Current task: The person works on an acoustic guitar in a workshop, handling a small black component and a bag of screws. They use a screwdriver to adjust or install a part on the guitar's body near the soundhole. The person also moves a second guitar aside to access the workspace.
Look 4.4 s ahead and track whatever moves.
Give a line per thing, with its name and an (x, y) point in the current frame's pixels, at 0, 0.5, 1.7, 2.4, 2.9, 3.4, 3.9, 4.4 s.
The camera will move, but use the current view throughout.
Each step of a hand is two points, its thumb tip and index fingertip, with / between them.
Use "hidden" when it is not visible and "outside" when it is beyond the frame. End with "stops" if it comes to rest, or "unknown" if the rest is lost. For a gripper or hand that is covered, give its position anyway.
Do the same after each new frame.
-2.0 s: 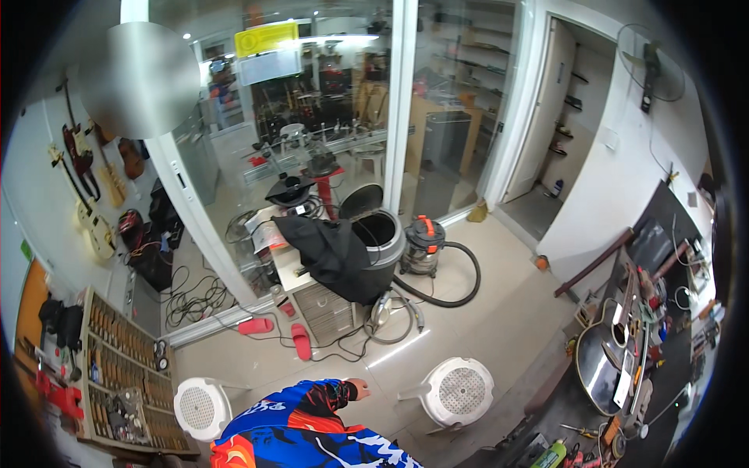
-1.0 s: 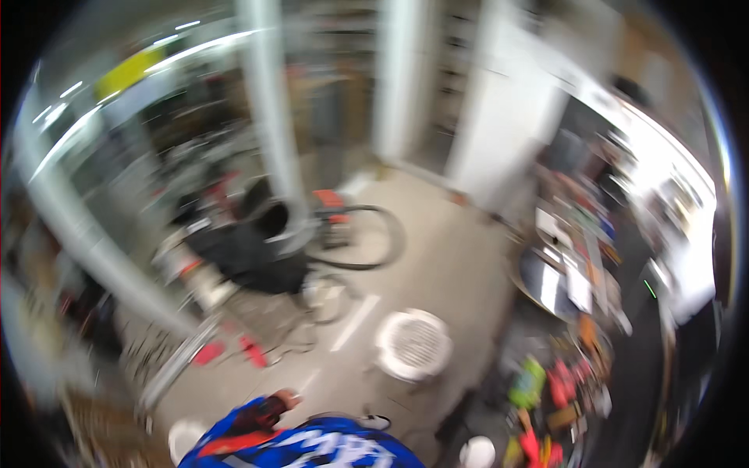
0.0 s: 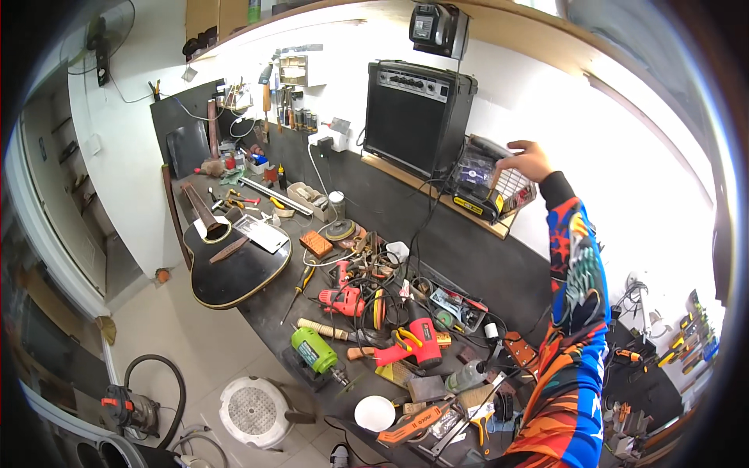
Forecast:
flat dark phone: (489, 146) (470, 62) (442, 67) hidden hidden hidden hidden hidden
left hand: (287, 434)/(283, 434) (288, 428)/(283, 428) (282, 450)/(277, 451) (384, 439)/(391, 426) outside outside outside outside
right hand: (500, 163)/(510, 144) (467, 71)/(487, 61) (463, 70)/(482, 60) outside outside outside outside outside

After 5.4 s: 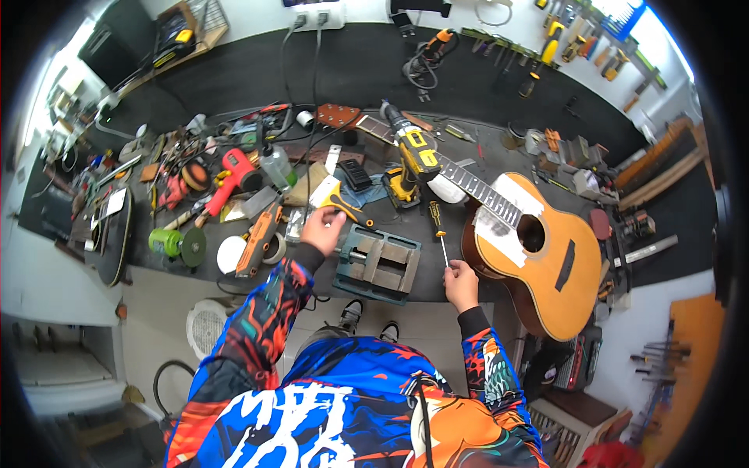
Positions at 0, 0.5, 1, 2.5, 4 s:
black guitar preamp unit with wire: (355, 175) (360, 175) (360, 181) (409, 267) (432, 272)
left hand: (340, 217)/(331, 210) (364, 173)/(358, 185) (354, 183)/(348, 189) (383, 286)/(385, 273) (407, 254)/(412, 244)
right hand: (447, 267)/(448, 266) (446, 279)/(448, 283) (445, 280)/(449, 279) (419, 289)/(437, 273) (452, 278)/(473, 245)

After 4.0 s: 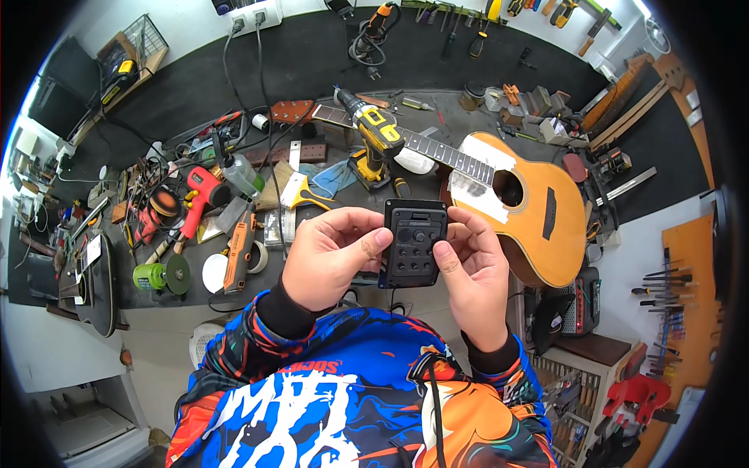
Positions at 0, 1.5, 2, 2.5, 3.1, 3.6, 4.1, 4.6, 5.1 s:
black guitar preamp unit with wire: (414, 245) (431, 239) (437, 239) (455, 250) (458, 258) (446, 274) (436, 295) (419, 277) (431, 286)
left hand: (384, 231)/(388, 221) (412, 221)/(417, 204) (419, 222)/(427, 202) (427, 238)/(435, 218) (436, 245)/(447, 221) (432, 265)/(440, 243) (413, 285)/(418, 272) (398, 270)/(402, 264) (411, 275)/(415, 270)
right hand: (436, 246)/(450, 208) (456, 223)/(455, 213) (460, 225)/(460, 218) (457, 251)/(471, 232) (462, 256)/(473, 241) (451, 271)/(454, 255) (429, 284)/(440, 256) (444, 290)/(448, 279) (451, 302)/(457, 290)

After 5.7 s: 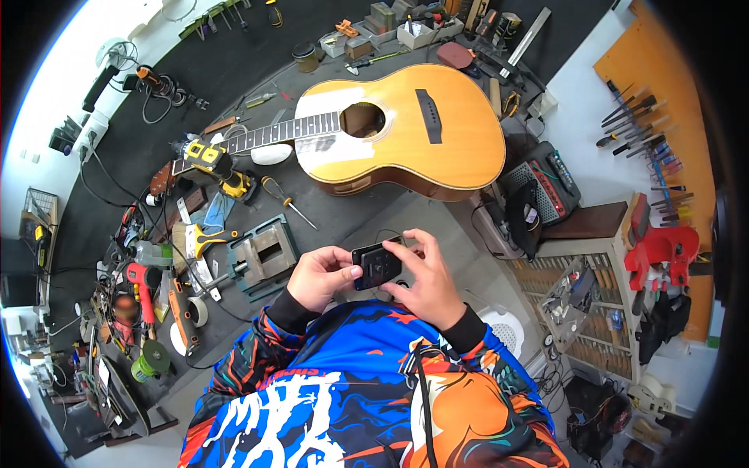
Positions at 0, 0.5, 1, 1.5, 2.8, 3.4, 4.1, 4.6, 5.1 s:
black guitar preamp unit with wire: (379, 266) (375, 284) (338, 270) (322, 283) (243, 218) (201, 168) outside (329, 66) (339, 76)
black rectangular plastic bezel frame: hidden hidden hidden (327, 270) (266, 269) (275, 264) (256, 291) (293, 303) (324, 289)
left hand: (355, 269)/(356, 262) (354, 285)/(353, 281) (324, 269)/(326, 265) (320, 268)/(320, 267) (248, 270)/(250, 264) (261, 266)/(263, 259) (244, 305)/(243, 299) (282, 325)/(280, 322) (313, 313)/(308, 309)
right hand: (389, 288)/(390, 243) (387, 295)/(376, 265) (345, 285)/(333, 253) (325, 301)/(324, 263) (233, 227)/(263, 170) (153, 184)/(201, 93) outside (327, 71)/(327, 53) (340, 78)/(337, 67)

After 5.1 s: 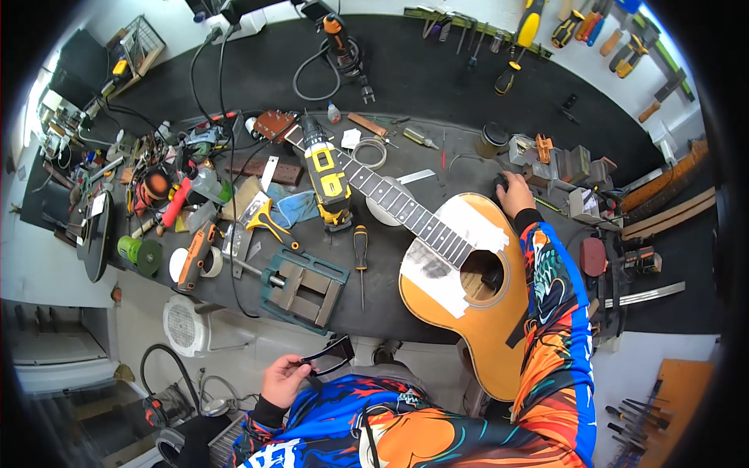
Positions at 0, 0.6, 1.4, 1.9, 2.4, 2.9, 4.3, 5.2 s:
black rectangular plastic bezel frame: (328, 357) (324, 316) (324, 309) (325, 306) (326, 306) (327, 306) (325, 309) (322, 311)
left hand: (304, 367)/(303, 359) (299, 324)/(301, 316) (297, 318)/(296, 310) stops
right hand: (500, 187)/(505, 172) (488, 187)/(487, 181) (462, 179)/(460, 173) (454, 179)/(453, 175) (447, 184)/(444, 183) (449, 190)/(450, 188) (460, 194)/(460, 191) (472, 194)/(471, 187)

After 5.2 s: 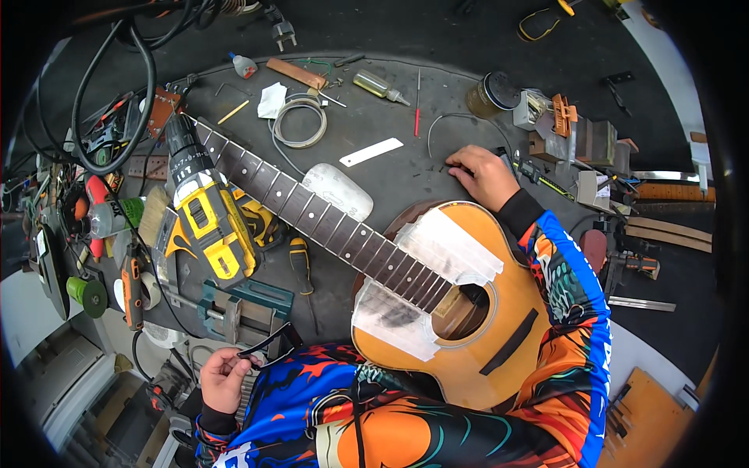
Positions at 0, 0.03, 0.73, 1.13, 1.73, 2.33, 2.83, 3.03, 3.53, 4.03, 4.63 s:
black rectangular plastic bezel frame: (269, 347) (269, 348) (319, 339) (307, 350) (300, 341) stops
tiny black screw: (444, 167) (444, 167) (436, 162) (432, 158) (458, 212) (465, 238) (460, 233) (462, 168) hidden hidden hidden
left hand: (247, 363)/(243, 354) (247, 363)/(243, 354) (293, 345)/(294, 332) (285, 360)/(285, 350) (277, 353)/(275, 342) (276, 350)/(274, 338) stops
right hand: (455, 171)/(454, 161) (455, 170)/(455, 161) (449, 170)/(453, 161) (437, 159)/(436, 154) (474, 214)/(486, 180) (476, 245)/(479, 237) (469, 234)/(485, 227) (466, 179)/(470, 164) (440, 164)/(440, 154) (434, 170)/(434, 162) (433, 166)/(434, 163)

